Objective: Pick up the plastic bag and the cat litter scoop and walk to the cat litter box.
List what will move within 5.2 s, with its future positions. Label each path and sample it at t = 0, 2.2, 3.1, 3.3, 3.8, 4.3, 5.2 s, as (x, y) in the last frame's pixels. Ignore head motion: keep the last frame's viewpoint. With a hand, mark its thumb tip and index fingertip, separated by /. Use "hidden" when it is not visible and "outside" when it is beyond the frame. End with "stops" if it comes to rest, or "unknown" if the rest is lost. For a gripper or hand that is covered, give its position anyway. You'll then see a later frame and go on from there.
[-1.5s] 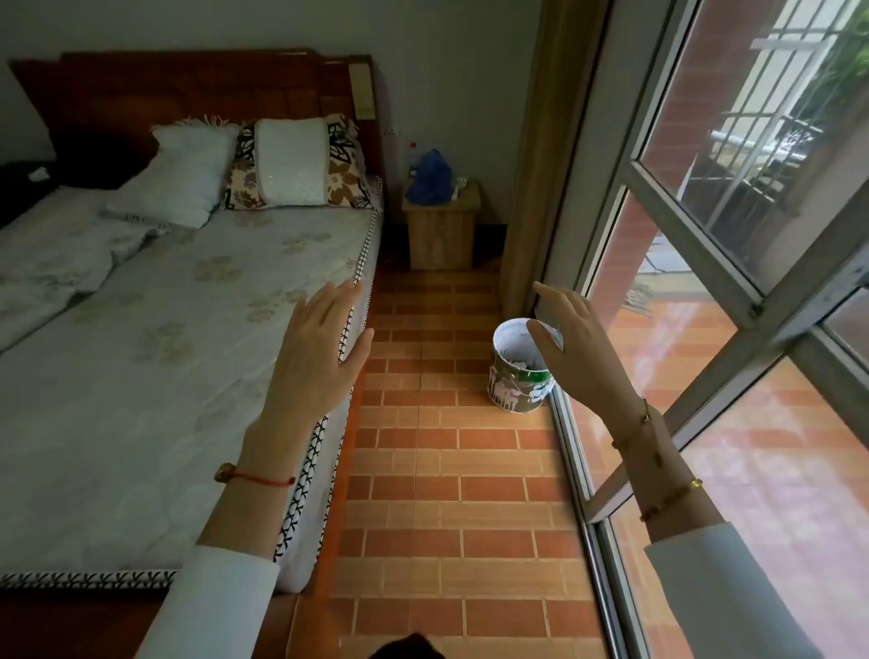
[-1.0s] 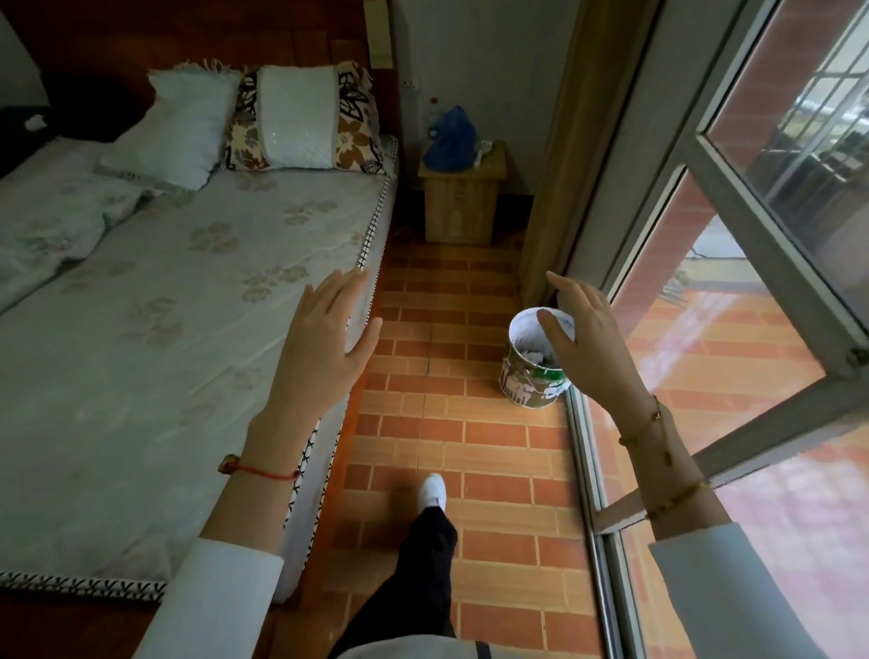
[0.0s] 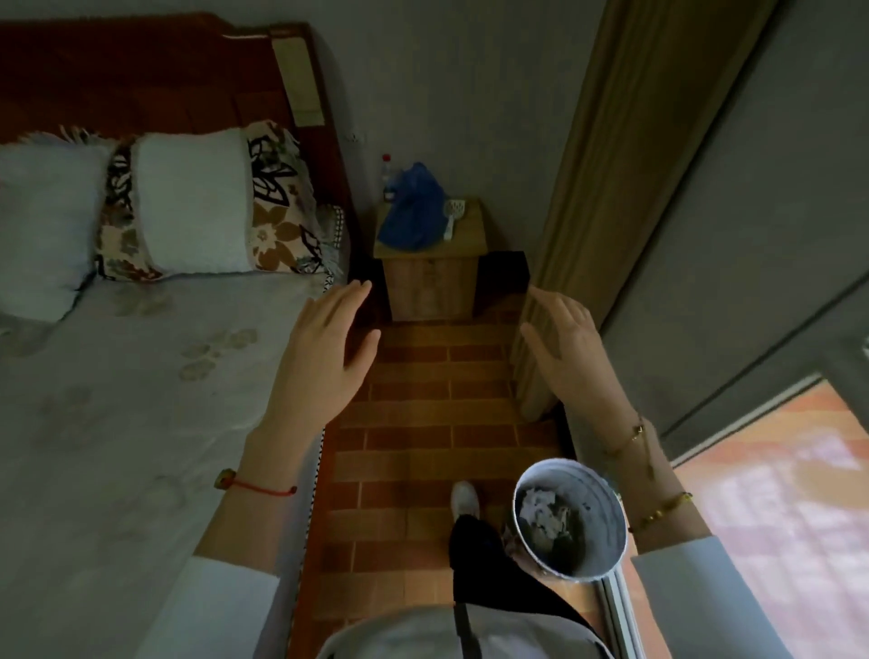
blue plastic bag: (413, 211) (412, 213) (408, 192) (402, 177) (383, 152) (374, 165) (348, 370)
white slotted litter scoop: (454, 213) hidden (452, 190) (455, 174) (411, 133) (364, 138) (271, 364)
left hand: (376, 330)/(364, 281) (397, 225)/(393, 232) (387, 196)/(388, 200) (382, 177)/(386, 177) (357, 134)/(365, 146) (351, 161)/(354, 166) (375, 408)/(363, 399)

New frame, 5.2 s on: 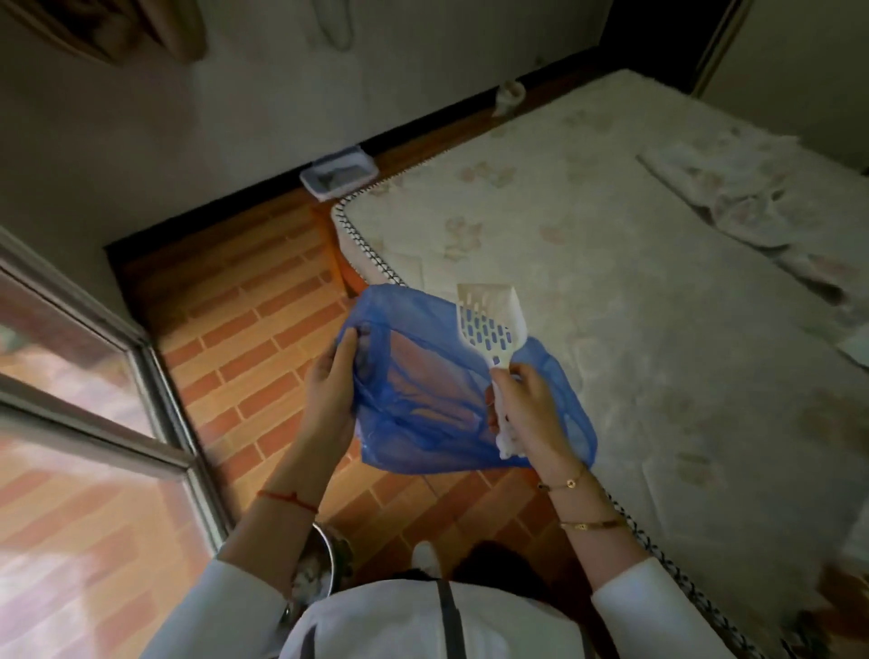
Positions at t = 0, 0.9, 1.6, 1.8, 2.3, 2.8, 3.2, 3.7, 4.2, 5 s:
blue plastic bag: (434, 385) (248, 151) (179, 59) (178, 45) (194, 7) outside outside outside (260, 8) (283, 133)
white slotted litter scoop: (494, 340) (290, 119) (217, 44) (215, 28) (237, 4) outside outside outside (273, 6) (277, 124)
left hand: (354, 332)/(370, 334) (186, 117)/(198, 115) (130, 21)/(141, 27) (132, 5)/(144, 17) outside outside outside outside (237, 2)/outside (270, 136)/(267, 144)
right hand: (494, 370)/(491, 386) (297, 136)/(301, 146) (222, 55)/(222, 63) (218, 42)/(219, 46) (239, 17)/(237, 19) outside/(260, 1) outside/(268, 0) (282, 0)/(287, 5) (283, 8)/(289, 10) (288, 125)/(292, 124)

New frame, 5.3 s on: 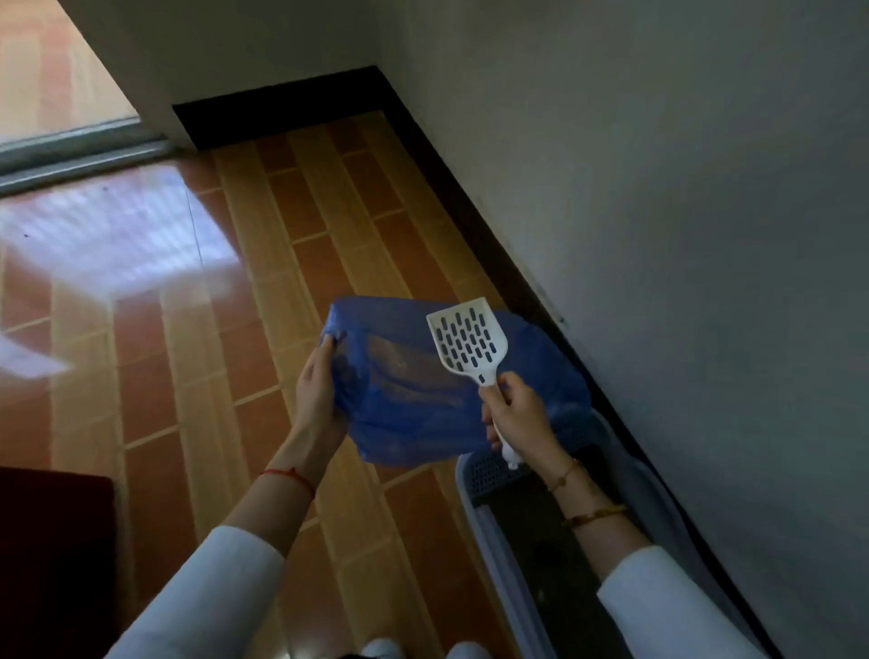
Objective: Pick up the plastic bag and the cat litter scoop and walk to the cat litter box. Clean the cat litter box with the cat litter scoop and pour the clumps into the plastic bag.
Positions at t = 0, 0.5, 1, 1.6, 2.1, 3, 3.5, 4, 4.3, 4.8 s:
blue plastic bag: (428, 380) (435, 398) (442, 396) stops
white slotted litter scoop: (474, 353) (466, 394) (516, 430) (614, 594) (590, 573) (611, 543) (601, 533) (596, 512) (552, 432) (489, 385)
left hand: (335, 336)/(351, 332) (375, 404)/(369, 390) (428, 431)/(426, 390) (531, 496)/(541, 473) (528, 503)/(534, 478) (518, 491)/(537, 472) (520, 492)/(539, 473) (496, 448)/(510, 425) (440, 410)/(439, 370) (458, 450)/(481, 423)
right hand: (483, 390)/(488, 403) (474, 421)/(475, 423) (524, 461)/(519, 465) (631, 626)/(628, 633) (594, 595)/(588, 599) (603, 583)/(595, 587) (605, 576)/(596, 576) (593, 555)/(584, 556) (556, 470)/(548, 474) (511, 405)/(512, 398)

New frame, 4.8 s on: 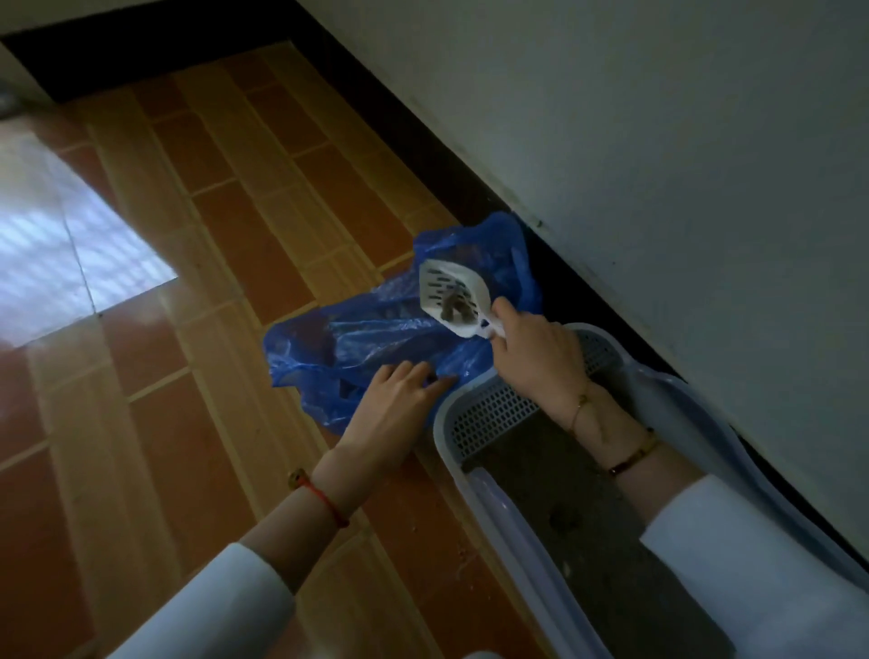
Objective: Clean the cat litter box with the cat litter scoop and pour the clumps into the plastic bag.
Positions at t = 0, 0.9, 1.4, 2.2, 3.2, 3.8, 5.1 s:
white slotted litter scoop: (463, 306) (635, 452) (631, 475) (598, 429) (652, 471) (567, 360) (625, 457)
left hand: (434, 401)/(460, 361) (505, 390)/(514, 366) (516, 415)/(534, 392) (520, 412)/(538, 389) (508, 425)/(535, 399) (432, 383)/(430, 330) (493, 397)/(511, 373)
right hand: (495, 326)/(496, 318) (656, 502)/(646, 513) (643, 504)/(643, 519) (603, 468)/(591, 465) (660, 529)/(646, 532) (587, 409)/(576, 421) (644, 503)/(634, 515)

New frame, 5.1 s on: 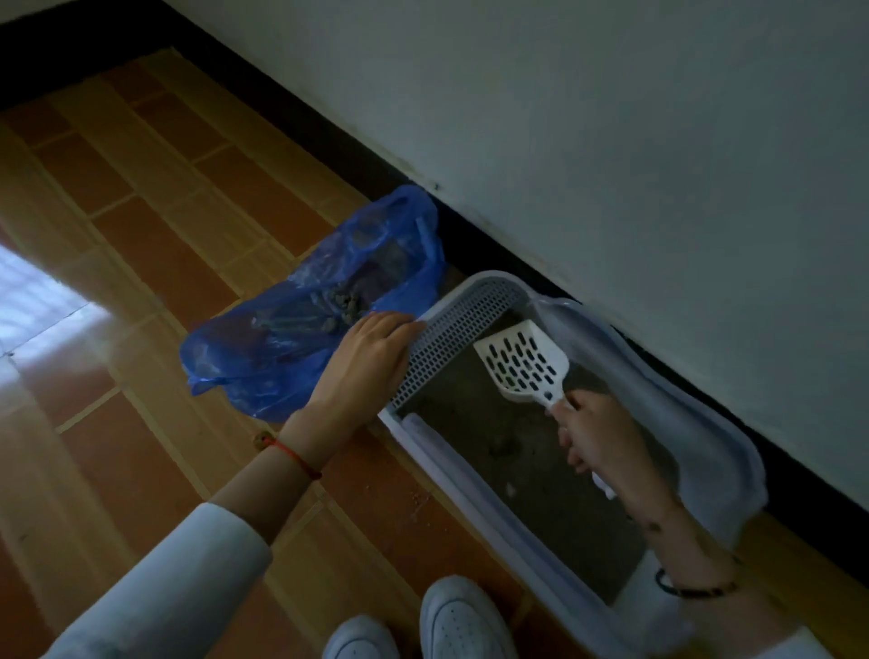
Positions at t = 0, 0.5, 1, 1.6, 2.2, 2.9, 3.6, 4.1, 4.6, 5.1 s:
white slotted litter scoop: (531, 372) (525, 365) (493, 352) (532, 370) (559, 428) (498, 441) (537, 382) (548, 376) (411, 288) (339, 288)
left hand: (406, 345)/(420, 321) (428, 349)/(449, 327) (426, 364)/(449, 340) (417, 362)/(440, 339) (424, 371)/(448, 349) (419, 371)/(443, 349) (419, 377)/(434, 350) (414, 378)/(434, 351) (340, 364)/(331, 324) (333, 373)/(348, 344)
right hand: (551, 407)/(546, 420) (540, 374)/(542, 389) (510, 378)/(502, 386) (548, 408)/(540, 418) (595, 453)/(598, 468) (524, 461)/(517, 464) (564, 423)/(555, 424) (570, 417)/(562, 421) (443, 320)/(441, 331) (383, 317)/(373, 284)

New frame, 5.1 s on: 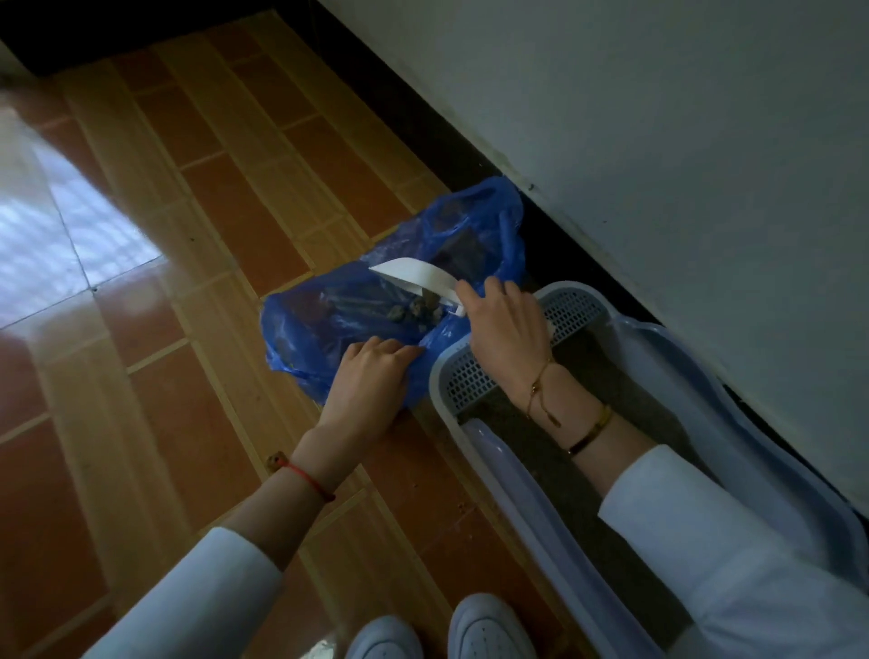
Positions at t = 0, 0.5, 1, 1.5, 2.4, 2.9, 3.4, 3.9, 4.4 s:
white slotted litter scoop: (428, 281) (491, 288) (651, 510) (536, 449) (575, 429) (615, 421) (588, 359) (422, 274) (455, 279)
left hand: (405, 366)/(424, 339) (415, 372)/(431, 336) (494, 382)/(512, 358) (454, 380)/(497, 357) (462, 377)/(500, 350) (472, 382)/(510, 357) (420, 349)/(437, 322) (390, 363)/(391, 339) (391, 362)/(403, 331)
right hand: (468, 319)/(463, 283) (524, 325)/(524, 320) (684, 527)/(690, 555) (552, 468)/(546, 454) (596, 477)/(585, 472) (641, 474)/(624, 475) (610, 407)/(600, 414) (457, 300)/(459, 291) (491, 317)/(489, 306)

